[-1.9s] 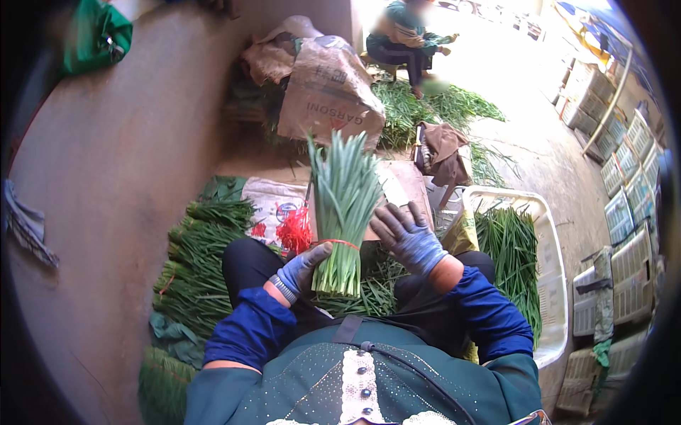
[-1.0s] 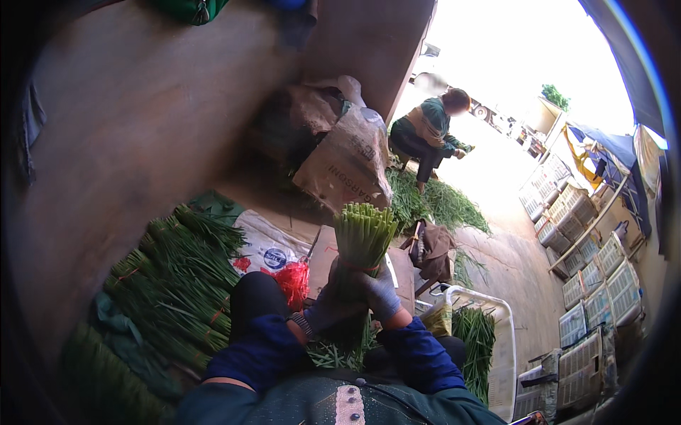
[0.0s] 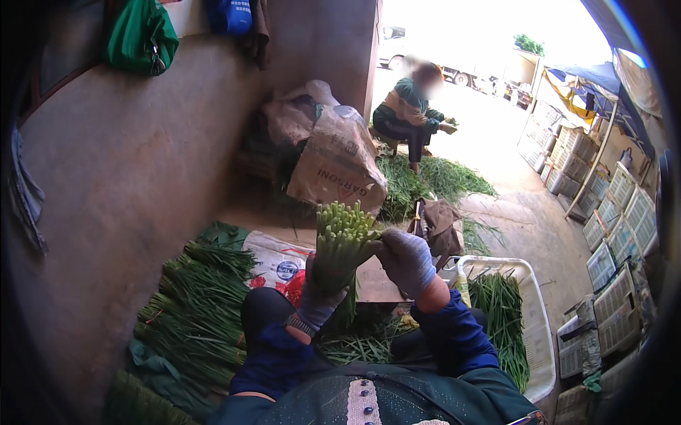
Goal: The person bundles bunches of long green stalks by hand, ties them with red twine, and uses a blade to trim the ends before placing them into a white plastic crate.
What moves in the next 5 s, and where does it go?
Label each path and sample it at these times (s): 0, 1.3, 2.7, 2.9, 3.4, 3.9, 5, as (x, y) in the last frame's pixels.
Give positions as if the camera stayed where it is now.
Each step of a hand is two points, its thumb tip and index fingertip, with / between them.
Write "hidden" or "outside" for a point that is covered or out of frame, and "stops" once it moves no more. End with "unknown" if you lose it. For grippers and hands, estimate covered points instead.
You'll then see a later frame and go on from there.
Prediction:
tied bundle of green stalks: (340, 250) (361, 243) (205, 327) (200, 269) (242, 267) (246, 276) (237, 261)
left hand: (353, 289)/(324, 251) (381, 276)/(338, 238) (205, 322)/(190, 319) (207, 292)/(191, 267) (254, 273)/(262, 272) (271, 293)/(277, 289) (284, 299)/(286, 291)
right hand: (374, 246)/(385, 246) (382, 295)/(387, 263) (372, 284)/(369, 282) (371, 290)/(367, 287) (367, 308)/(366, 307) (361, 311)/(360, 310) (318, 275)/(322, 281)

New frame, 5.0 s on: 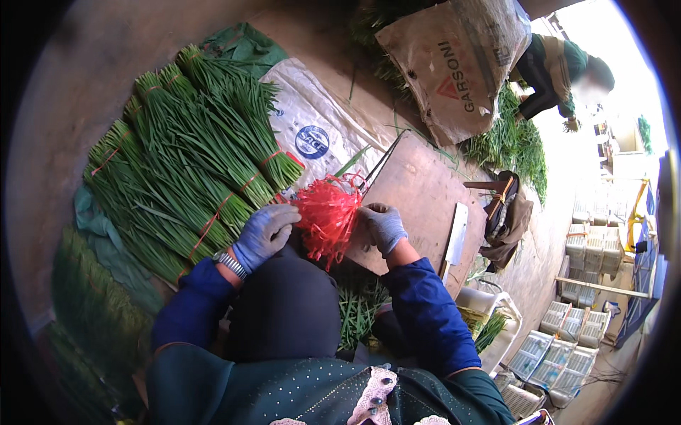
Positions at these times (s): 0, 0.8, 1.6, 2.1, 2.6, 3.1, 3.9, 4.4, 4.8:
strand of red twine: hidden (486, 283) (457, 386) (464, 379) (443, 318) (436, 280) (433, 250) (396, 219) (404, 229)
left hand: (290, 227)/(299, 216) (304, 195)/(313, 179) unknown
right hand: (360, 205)/(359, 214) (517, 269)/(509, 271) (503, 373)/(498, 374) (491, 368)/(485, 366) (461, 322)/(458, 316) (462, 291)/(457, 288) (443, 264)/(441, 265) (433, 239)/(431, 240) (432, 273)/(440, 276)

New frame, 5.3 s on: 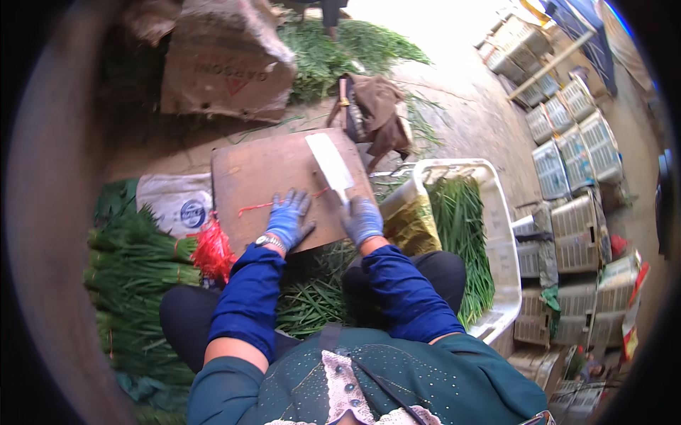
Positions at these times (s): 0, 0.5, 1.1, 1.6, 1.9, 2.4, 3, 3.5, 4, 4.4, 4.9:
steel cleaver: (332, 168) (330, 184) stops
loose bunch of green stalks: hidden hidden hidden hidden (437, 204) (434, 198) (457, 203) (444, 212) (488, 186) (557, 221) (376, 317)
left hand: (312, 223)/(306, 196) (332, 209)/(330, 178) (483, 250)/(470, 222) (454, 230)/(432, 210) (456, 235)/(435, 215) (465, 241)/(445, 222) (457, 222)/(442, 180) (453, 195)/(450, 182) (477, 131)/(471, 114) (549, 205)/(568, 173) (401, 395)/(431, 400)
right hand: (342, 207)/(349, 203) (440, 219)/(451, 204) (488, 319)/(494, 314) (424, 219)/(457, 197) (441, 203)/(468, 184) (430, 206)/(459, 187) (451, 218)/(481, 203) (434, 223)/(451, 198) (466, 280)/(476, 266) (524, 269)/(491, 232) (410, 326)/(367, 350)

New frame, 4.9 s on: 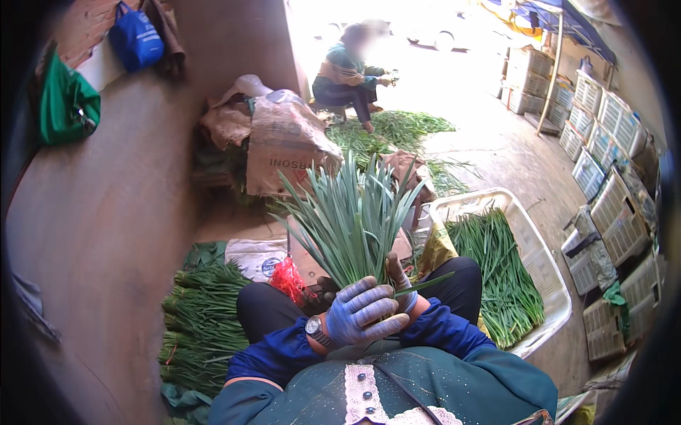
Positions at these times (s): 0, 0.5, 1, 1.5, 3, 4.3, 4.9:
loose bunch of green stalks: (356, 239) (360, 224) (337, 234) (318, 252) (270, 262) (276, 263) (275, 266)
left hand: (388, 321)/(406, 318) (382, 325)/(389, 309) (320, 221)/(337, 222) (302, 223)/(318, 206) (220, 236)/(218, 232) (224, 240)/(223, 241) (219, 234)/(218, 241)
right hand: (388, 260)/(356, 268) (375, 259)/(350, 258) (351, 275)/(336, 267) (345, 287)/(323, 281) (375, 299)/(372, 288) (361, 273)/(357, 271) (374, 291)/(372, 283)

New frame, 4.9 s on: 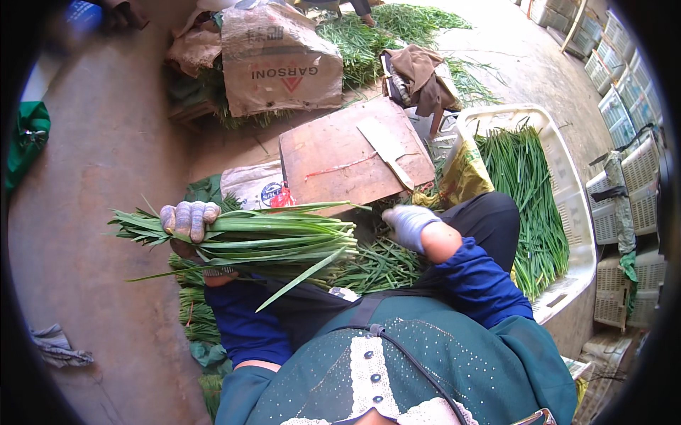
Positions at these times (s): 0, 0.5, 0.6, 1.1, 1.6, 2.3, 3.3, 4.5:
loose bunch of green stalks: (255, 236) (257, 227) (259, 224) (258, 219) (257, 221) (266, 214) (269, 209) (264, 206)
left hand: (169, 219)/(169, 230) (176, 218)/(171, 213) (179, 217)/(173, 211) (187, 217)/(179, 210) (190, 212)/(186, 204) (216, 209)/(211, 195) (192, 195)/(197, 184) (185, 198)/(193, 185)
right hand: (392, 233)/(389, 221) (371, 198)/(366, 209) (361, 215)/(353, 220) (365, 205)/(360, 214) (352, 214)/(349, 210) (343, 205)/(343, 211) (342, 220)/(339, 200) (344, 195)/(337, 193)

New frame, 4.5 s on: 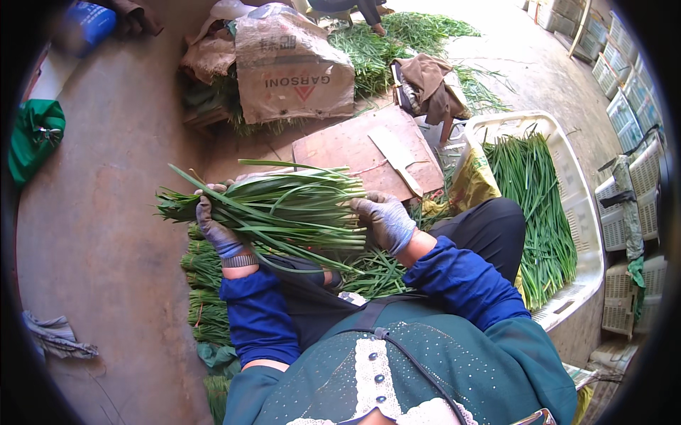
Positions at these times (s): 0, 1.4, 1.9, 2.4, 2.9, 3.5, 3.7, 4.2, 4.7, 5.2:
loose bunch of green stalks: (277, 210) (274, 209) (272, 211) (263, 211) (269, 209) (264, 210) (265, 201) (262, 207) stops
left hand: (201, 201)/(209, 188) (194, 201)/(203, 191) (193, 204)/(202, 193) (187, 208)/(195, 196) (192, 203)/(198, 193) (188, 204)/(197, 193) (191, 197)/(200, 187) (187, 206)/(194, 195) stops
right hand: (353, 201)/(347, 200) (361, 205)/(368, 198) (355, 206)/(343, 198) (364, 204)/(362, 204) (361, 210)/(352, 202) (361, 239)/(354, 239) (371, 212)/(327, 224) (339, 220)/(312, 225) (365, 235)/(363, 240) (363, 221)/(357, 219)

